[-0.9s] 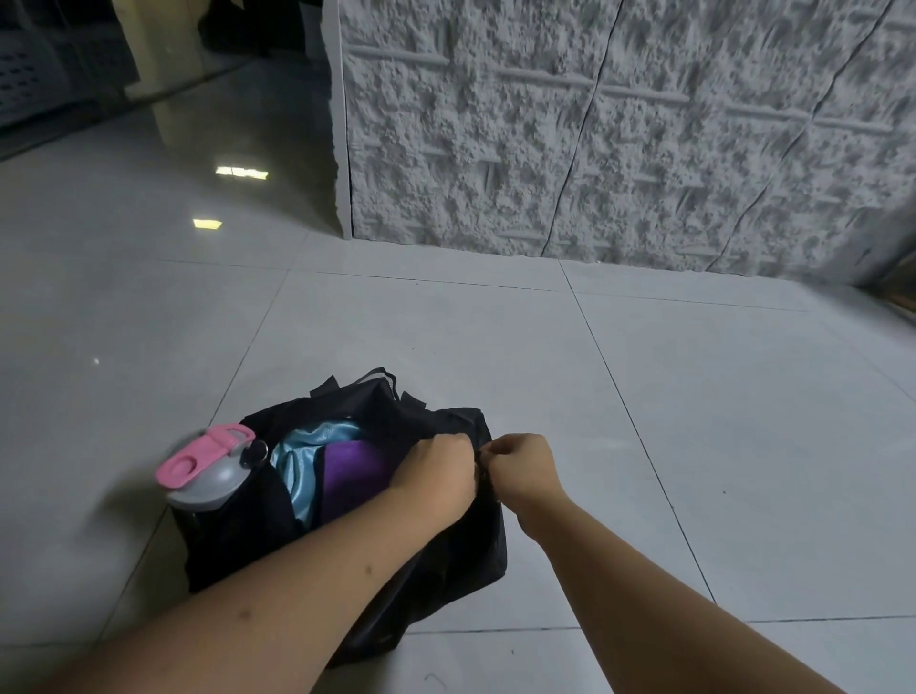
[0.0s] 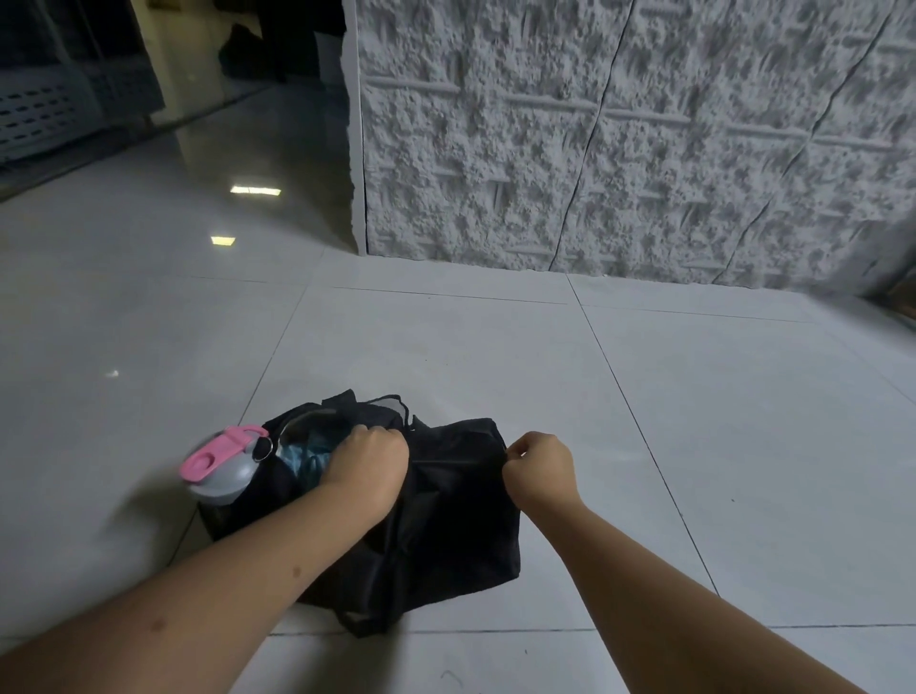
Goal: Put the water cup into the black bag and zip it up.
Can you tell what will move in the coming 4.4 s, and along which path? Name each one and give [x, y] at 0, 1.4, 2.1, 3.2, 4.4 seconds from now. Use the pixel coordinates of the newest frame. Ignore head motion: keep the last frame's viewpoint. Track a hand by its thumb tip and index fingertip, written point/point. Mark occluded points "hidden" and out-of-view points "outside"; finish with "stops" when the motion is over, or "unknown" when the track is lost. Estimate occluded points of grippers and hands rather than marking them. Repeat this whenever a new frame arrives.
black duffel bag: [384, 518] [369, 516] stops
left hand: [367, 449]/[382, 445] [278, 451]/[300, 432] [235, 450]/[266, 453] [214, 443]/[230, 443] [269, 445]/[273, 445]
right hand: [527, 473]/[511, 467] [512, 469]/[503, 455] [448, 469]/[442, 474] [452, 462]/[446, 470] [443, 458]/[440, 463]

